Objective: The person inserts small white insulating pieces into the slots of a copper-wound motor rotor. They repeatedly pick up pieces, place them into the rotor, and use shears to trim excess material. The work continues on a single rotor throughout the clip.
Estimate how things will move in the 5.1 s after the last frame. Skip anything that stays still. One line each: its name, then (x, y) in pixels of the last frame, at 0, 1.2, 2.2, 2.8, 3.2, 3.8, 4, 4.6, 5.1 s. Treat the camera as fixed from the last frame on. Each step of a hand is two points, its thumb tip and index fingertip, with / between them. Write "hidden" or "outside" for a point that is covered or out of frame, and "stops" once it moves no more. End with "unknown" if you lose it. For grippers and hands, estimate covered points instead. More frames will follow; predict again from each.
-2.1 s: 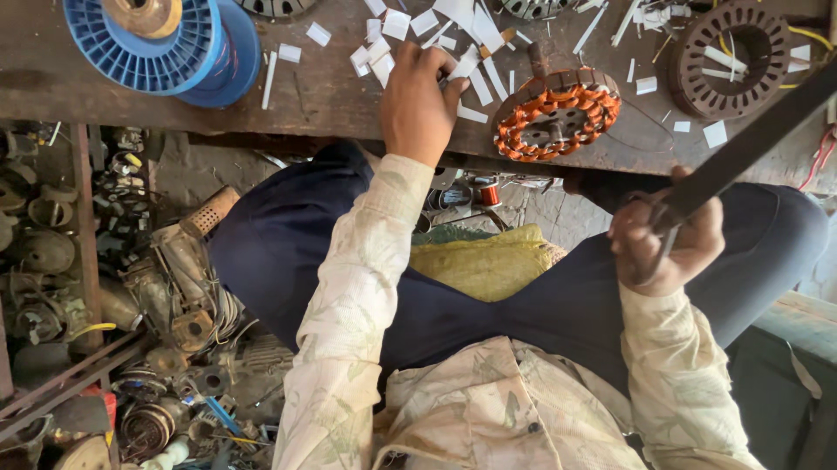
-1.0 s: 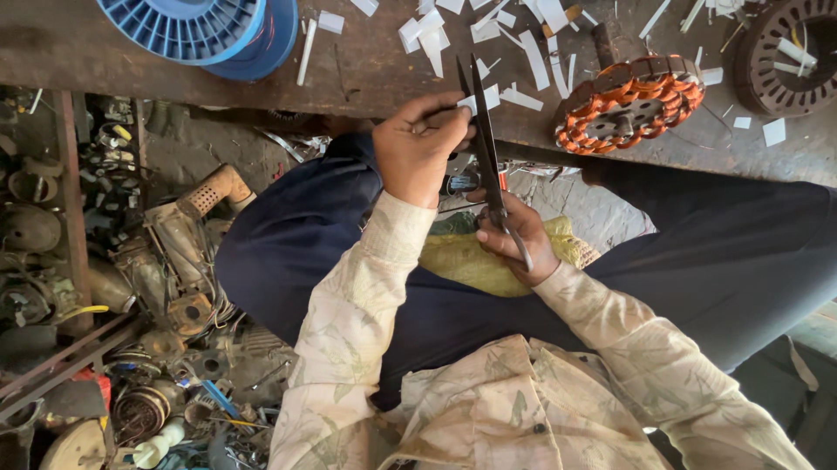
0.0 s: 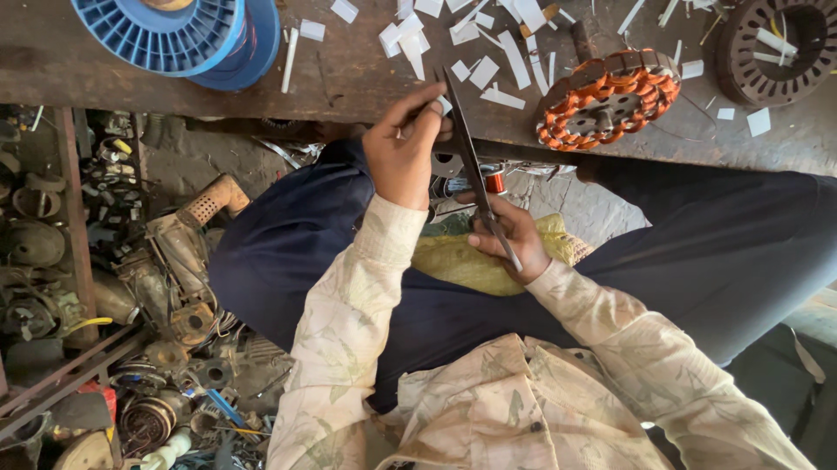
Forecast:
large metal shears: (472, 167) (472, 163) (468, 164) (468, 165) (470, 165) (739, 103) outside (785, 62) (806, 59)
small white insulating piece: (445, 104) (444, 111) (437, 100) (438, 108) (440, 107) (434, 105) (452, 106) (526, 55) (633, 117)
left hand: (437, 108)/(437, 87) (440, 114)/(428, 90) (433, 110)/(423, 89) (434, 114)/(429, 102) (435, 113)/(430, 101) (436, 109)/(436, 79) (454, 110)/(455, 89) (518, 77)/(510, 54) (619, 128)/(627, 87)
right hand: (470, 242)/(461, 200) (472, 239)/(463, 200) (471, 243)/(459, 200) (472, 242)/(459, 201) (473, 239)/(463, 203) (633, 190)/(639, 157) (791, 122)/(829, 93) (770, 112)/(801, 83) (646, 118)/(668, 93)

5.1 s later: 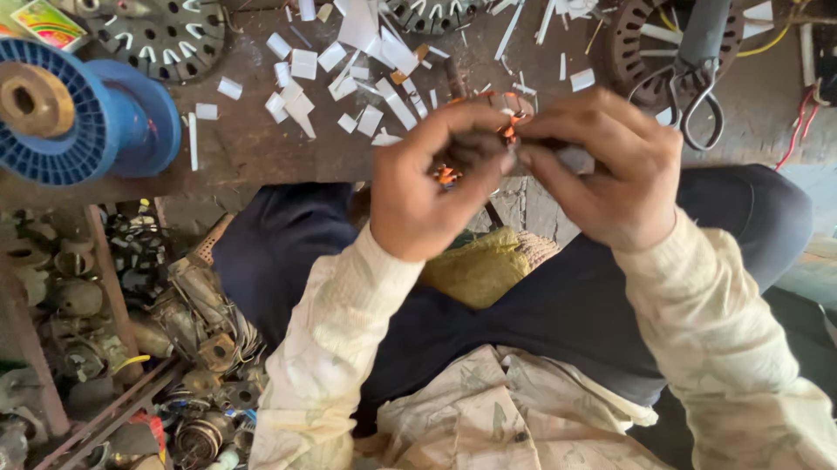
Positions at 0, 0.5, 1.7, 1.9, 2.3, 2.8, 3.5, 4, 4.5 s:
copper-wound rotor with shaft: (481, 137) (481, 137) (481, 137) (481, 137) (481, 137) (481, 137) (494, 132) (495, 144) (494, 149)
small white insulating piece: (510, 146) (526, 220) (515, 217) (512, 218) (503, 218) (504, 216) (550, 112) (518, 152) (521, 168)
left hand: (503, 156)/(498, 118) (511, 224)/(519, 209) (518, 233)/(506, 206) (504, 230)/(504, 210) (491, 220)/(490, 209) (493, 212)/(490, 206) (492, 146)/(479, 123) (487, 171)/(500, 153) (480, 178)/(494, 159)
right hand: (526, 144)/(531, 122) (538, 239)/(538, 225) (533, 211)/(528, 206) (523, 215)/(525, 216) (506, 223)/(509, 206) (507, 226)/(524, 205) (570, 105)/(575, 98) (529, 152)/(524, 158) (538, 171)/(527, 173)

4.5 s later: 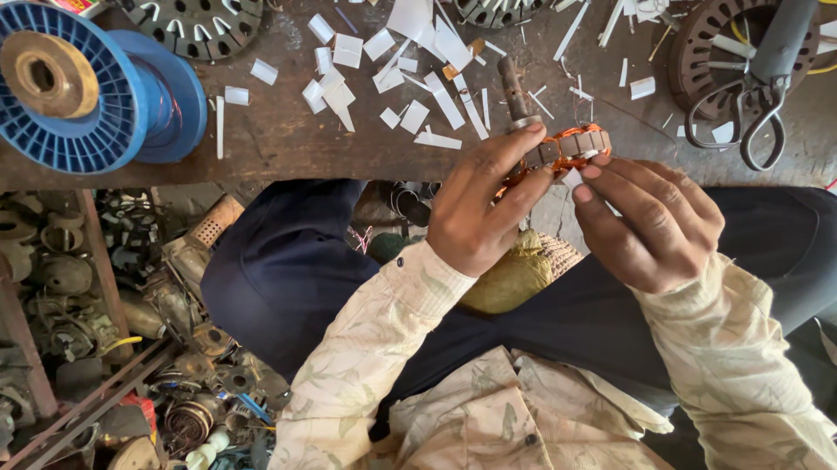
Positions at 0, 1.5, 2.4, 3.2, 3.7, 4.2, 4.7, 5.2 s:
copper-wound rotor with shaft: (547, 157) (551, 158) (563, 166) (547, 171) (543, 189) (538, 202) (545, 212) (543, 217)
small white insulating piece: (573, 178) (572, 173) (584, 178) (549, 188) (550, 202) (551, 217) (562, 235) (561, 235)
left hand: (520, 183)/(543, 166) (539, 188)/(549, 172) (559, 192)/(565, 183) (543, 203)/(524, 185) (542, 215)/(497, 206) (547, 233)/(521, 178) (557, 252)/(559, 212) (557, 253)/(559, 216)
right hand: (588, 181)/(581, 184) (586, 176)/(585, 177) (594, 179)/(590, 177) (560, 202)/(587, 153) (552, 205)/(589, 191) (555, 222)/(592, 200) (559, 261)/(598, 221) (561, 262)/(597, 226)

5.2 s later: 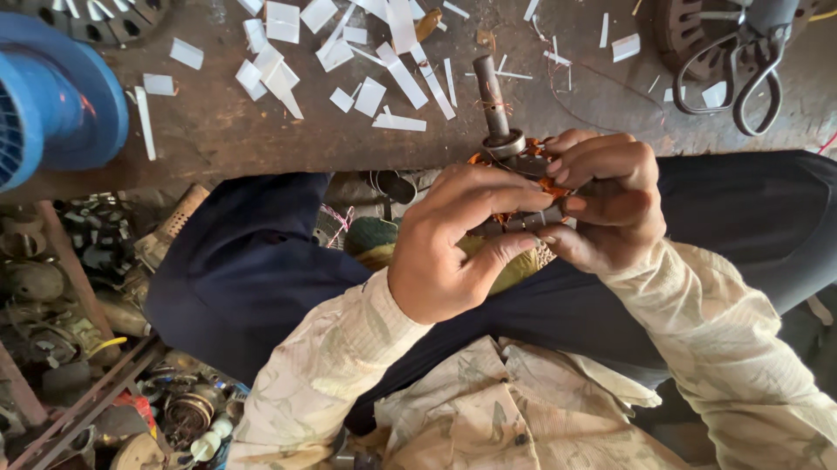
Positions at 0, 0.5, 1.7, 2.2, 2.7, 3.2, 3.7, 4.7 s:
copper-wound rotor with shaft: (521, 202) (523, 213) (523, 156) (539, 111) (513, 114) (468, 106) (448, 103) (530, 105)
left hand: (537, 240)/(538, 200) (546, 253)/(543, 214) (527, 200)/(484, 108) (511, 172)/(469, 90) (482, 141)/(433, 74) (430, 119)/(389, 63) (416, 116)/(362, 61) (496, 127)/(435, 50)
right hand: (543, 246)/(579, 207) (546, 249)/(590, 208) (554, 166)/(604, 113) (584, 100)/(610, 59) (578, 123)/(608, 19) (557, 131)/(557, 72) (541, 134)/(537, 84) (613, 71)/(599, 74)

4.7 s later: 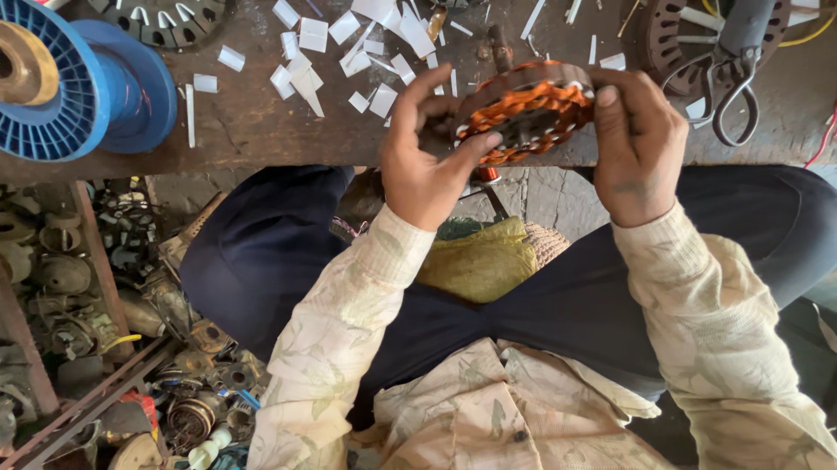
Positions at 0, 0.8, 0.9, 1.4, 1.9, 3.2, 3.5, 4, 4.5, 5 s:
large metal shears: (739, 42) (739, 42) (739, 42) (739, 42) (739, 42) (750, 145) (456, 172) (439, 174) (445, 171) (446, 170)
small white insulating piece: (383, 101) (383, 101) (383, 101) (383, 101) (383, 101) (403, 90) (368, 68) (408, 121) stops
left hand: (498, 136)/(444, 66) (512, 125)/(508, 91) (514, 124)/(513, 95) (505, 125)/(501, 107) (498, 121)/(506, 102) (409, 90)/(387, 89) (370, 83)/(353, 76) (404, 134)/(396, 116) (409, 134)/(406, 120) (409, 131)/(406, 118)
right hand: (605, 88)/(594, 92) (541, 105)/(556, 93) (544, 114)/(563, 99) (535, 115)/(541, 109) (536, 111)/(542, 101) (648, 206)/(723, 163) (497, 281)/(462, 220) (446, 257)/(438, 212) (452, 249)/(442, 211) (452, 248)/(443, 211)

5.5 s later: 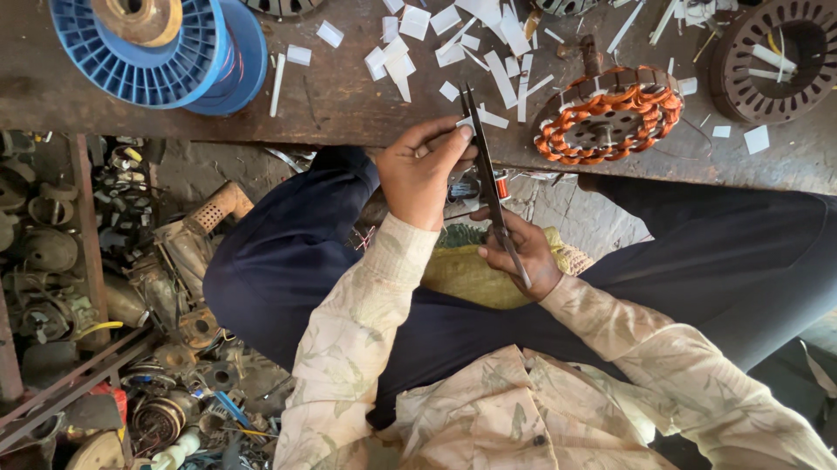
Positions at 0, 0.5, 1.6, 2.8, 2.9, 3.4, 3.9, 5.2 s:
large metal shears: (487, 178) (492, 173) (492, 166) (491, 182) (515, 171) (780, 102) (773, 28) (830, 41)
small white insulating piece: (467, 125) (454, 117) (471, 103) (455, 101) (441, 88) (492, 51) (514, 41) (613, 168)
left hand: (462, 133)/(459, 120) (456, 133)/(442, 129) (470, 114)/(456, 98) (452, 104)/(430, 74) (440, 94)/(417, 62) (482, 47)/(473, 32) (512, 58)/(515, 27) (602, 167)/(605, 148)
right hand: (481, 255)/(474, 219) (484, 255)/(479, 212) (480, 250)/(477, 205) (475, 247)/(481, 195) (490, 243)/(495, 181) (710, 154)/(783, 125) (715, 90)/(746, 81) (614, 175)/(639, 168)

